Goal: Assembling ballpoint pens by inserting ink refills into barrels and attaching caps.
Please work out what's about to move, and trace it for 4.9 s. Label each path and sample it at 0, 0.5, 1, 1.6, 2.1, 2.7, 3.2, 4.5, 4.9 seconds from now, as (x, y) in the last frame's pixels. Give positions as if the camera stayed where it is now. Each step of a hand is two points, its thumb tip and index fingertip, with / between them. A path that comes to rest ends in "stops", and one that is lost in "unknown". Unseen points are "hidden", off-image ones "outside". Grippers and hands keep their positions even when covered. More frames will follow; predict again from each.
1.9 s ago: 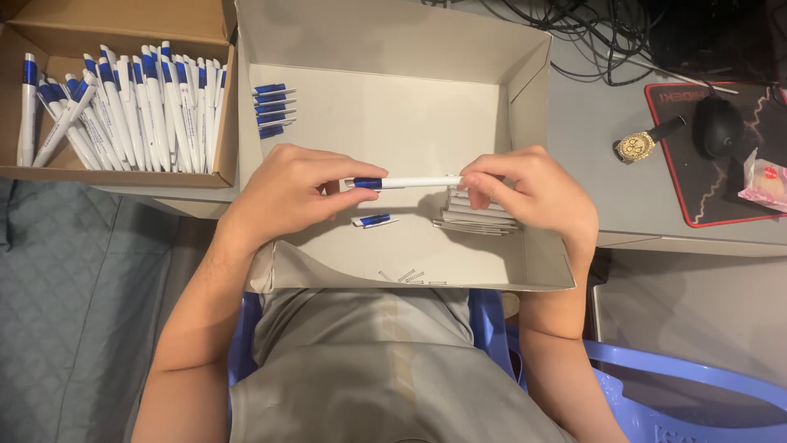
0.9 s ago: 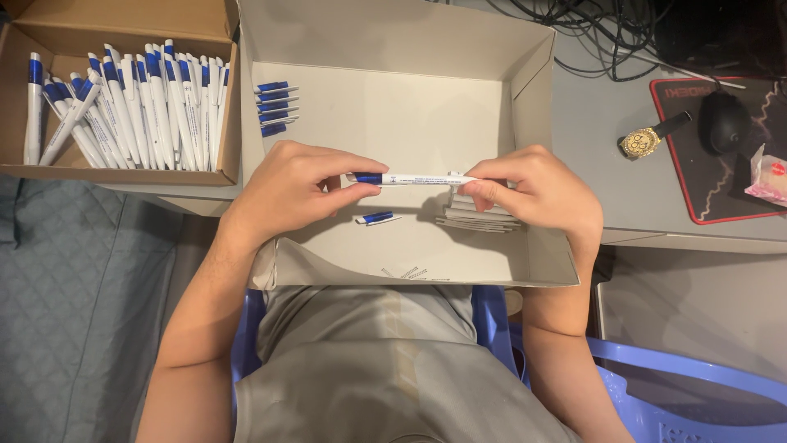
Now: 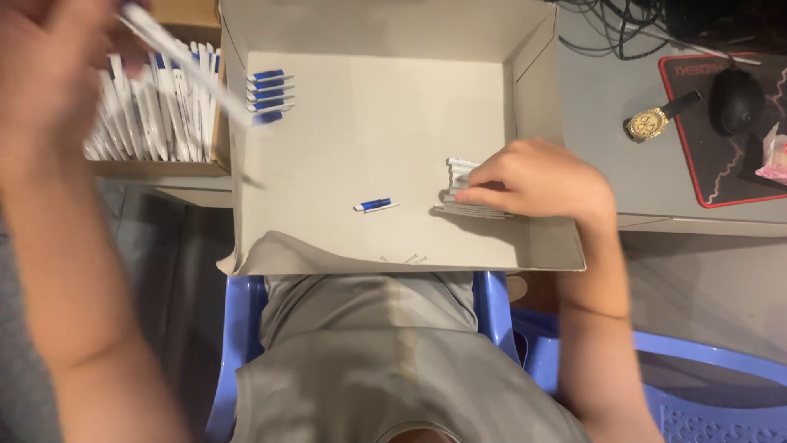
white ballpoint pen with blue cap: (187, 62) (147, 86) hidden hidden hidden hidden hidden hidden hidden
thin white ink refill: hidden (461, 211) (461, 211) (461, 211) (454, 203) (451, 181) (449, 173) (487, 152) (494, 164)
left hand: outside (159, 49)/(130, 31) (206, 54)/(178, 57) (295, 243)/(288, 237) (293, 232)/(291, 242) (373, 257)/(381, 252) (395, 257)/(407, 255) (410, 188)/(405, 189) (429, 186)/(425, 184)
right hand: (460, 195)/(497, 203) (495, 252)/(520, 236) (486, 222)/(503, 212) (487, 216)/(502, 208) (482, 208)/(496, 207) (472, 202)/(485, 205) (465, 202)/(476, 202) (463, 177)/(456, 179) (455, 178)/(449, 177)

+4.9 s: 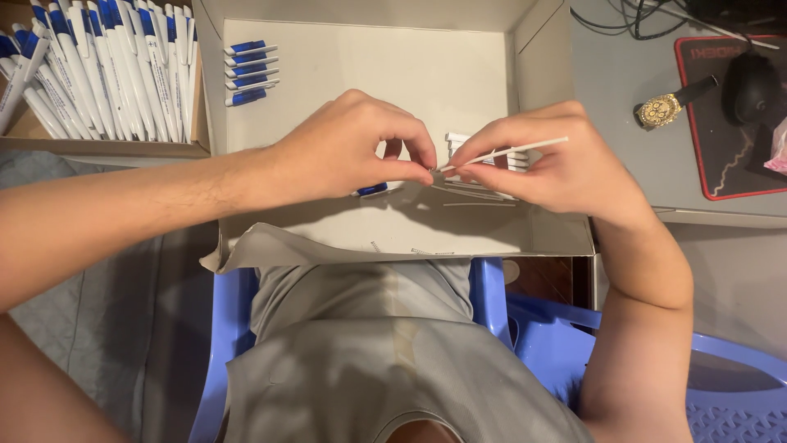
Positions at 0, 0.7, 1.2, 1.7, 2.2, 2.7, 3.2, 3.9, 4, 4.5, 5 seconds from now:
thin white ink refill: (504, 153) (480, 130) (470, 107) (457, 78) (444, 64) (435, 60) hidden hidden hidden hidden hidden
white pen barrel: (460, 138) (460, 138) (460, 137) (459, 129) (443, 146) (427, 158) (421, 156) stops
small metal spring: (437, 172) (432, 151) (427, 148) (422, 144) (427, 135) (426, 130) hidden hidden hidden hidden hidden
left hand: (431, 176)/(427, 173) (433, 162)/(426, 156) (436, 145)/(436, 145) (432, 136)/(439, 127) (432, 119)/(422, 119) (426, 116)/(421, 120) (386, 167)/(382, 133) (250, 231)/(253, 229) (248, 229)/(251, 231) (265, 219)/(268, 219) (261, 215)/(267, 219)
right hand: (462, 168)/(455, 167) (473, 144)/(460, 112) (477, 131)/(489, 145) (472, 127)/(484, 138) (451, 156)/(441, 138) (429, 167)/(426, 147) (428, 163)/(425, 141) (429, 161)/(424, 151) stops

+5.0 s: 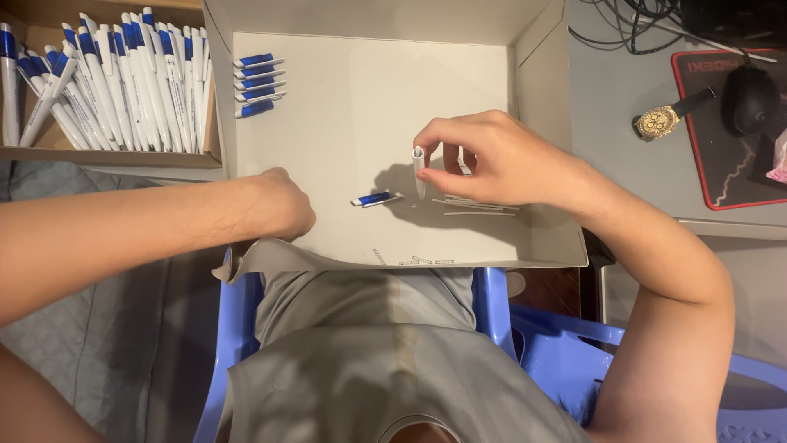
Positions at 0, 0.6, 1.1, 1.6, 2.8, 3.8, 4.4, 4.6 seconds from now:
white pen barrel: (419, 170) (421, 169) (421, 169) (424, 169) (428, 175) (430, 170) (431, 164) (436, 161)
blue pen cap with white clip: (256, 108) (256, 108) (256, 108) hidden hidden hidden hidden (329, 109)
left hand: (270, 224)/(276, 228) (267, 212)/(273, 216) (280, 206)/(289, 203) (359, 156)/(338, 148) (333, 121)/(355, 145) (320, 116)/(296, 101) (242, 97)/(255, 119) (314, 115)/(310, 99)

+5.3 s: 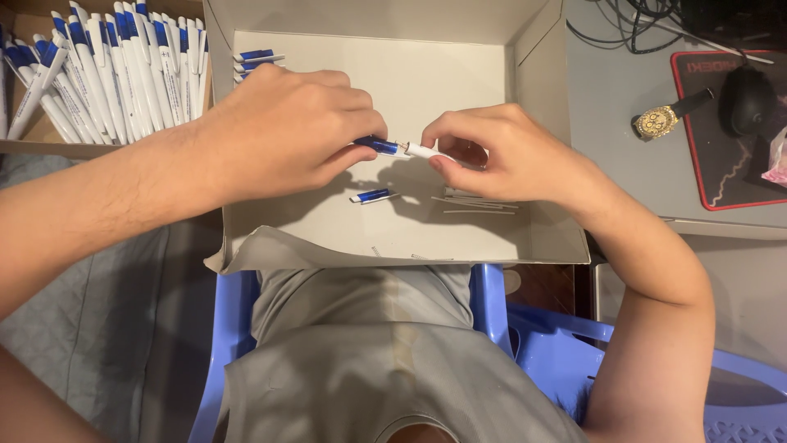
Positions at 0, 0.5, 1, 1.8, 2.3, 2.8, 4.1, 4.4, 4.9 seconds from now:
white pen barrel: (440, 156) (439, 158) (436, 150) (426, 141) (429, 157) stops
blue pen cap with white clip: (380, 145) (383, 151) (382, 149) (345, 144) (350, 161) (354, 168) (357, 160) stops
left hand: (367, 151)/(366, 140) (373, 156)/(362, 148) (393, 158)/(392, 150) (365, 154)/(364, 151) (364, 163)/(379, 157) (370, 175)/(385, 158) (359, 173)/(372, 159) (361, 174)/(372, 162) (362, 176)/(379, 164)
right hand: (436, 161)/(430, 151) (435, 162)/(426, 156) (435, 154)/(425, 146) (485, 144)/(474, 135) (476, 164)/(465, 152) (477, 161)/(468, 153) (481, 156)/(470, 156) (481, 155)/(468, 160) (486, 155)/(467, 166)

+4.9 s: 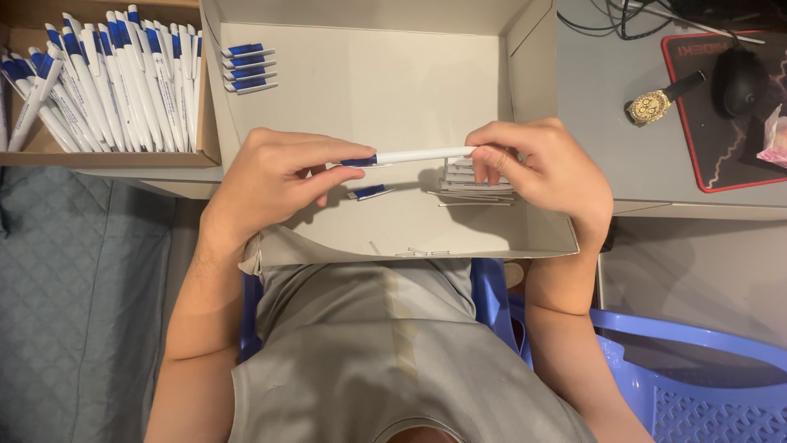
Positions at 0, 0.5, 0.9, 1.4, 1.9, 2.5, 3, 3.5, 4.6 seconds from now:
left hand: (357, 173)/(373, 160) (356, 168)/(372, 155) (356, 161)/(375, 159) (366, 168)/(376, 149) (362, 162)/(379, 147) (360, 159)/(374, 144) (359, 161)/(374, 144) (363, 165)/(375, 147) (360, 167)/(370, 152)
right hand: (479, 147)/(460, 159) (479, 142)/(464, 156) (471, 147)/(460, 149) (474, 138)/(467, 167) (479, 133)/(482, 181) (477, 151)/(465, 149) (478, 146)/(464, 159) (478, 137)/(473, 172) (480, 151)/(461, 154)

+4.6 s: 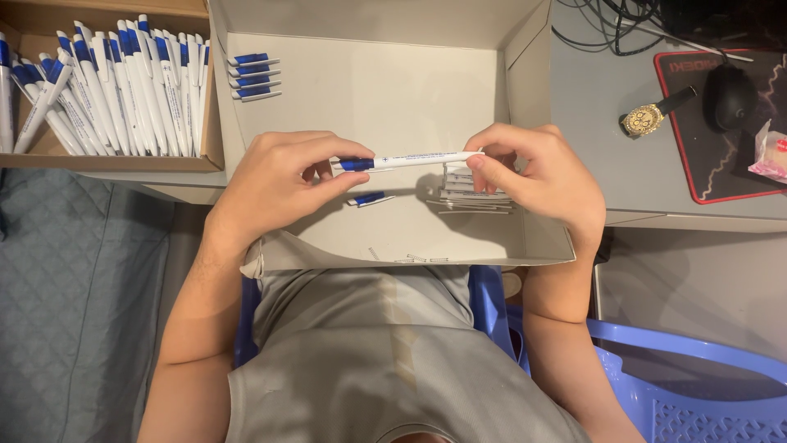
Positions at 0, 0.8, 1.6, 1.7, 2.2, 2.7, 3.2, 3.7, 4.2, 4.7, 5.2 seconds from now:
right hand: (480, 160)/(461, 162) (477, 158)/(461, 157) (475, 161)/(462, 164) (474, 158)/(462, 166) (476, 150)/(467, 177) (474, 163)/(458, 159) (474, 158)/(458, 169) (476, 151)/(469, 184) (474, 165)/(459, 164) (473, 160)/(458, 174) (476, 156)/(473, 191)

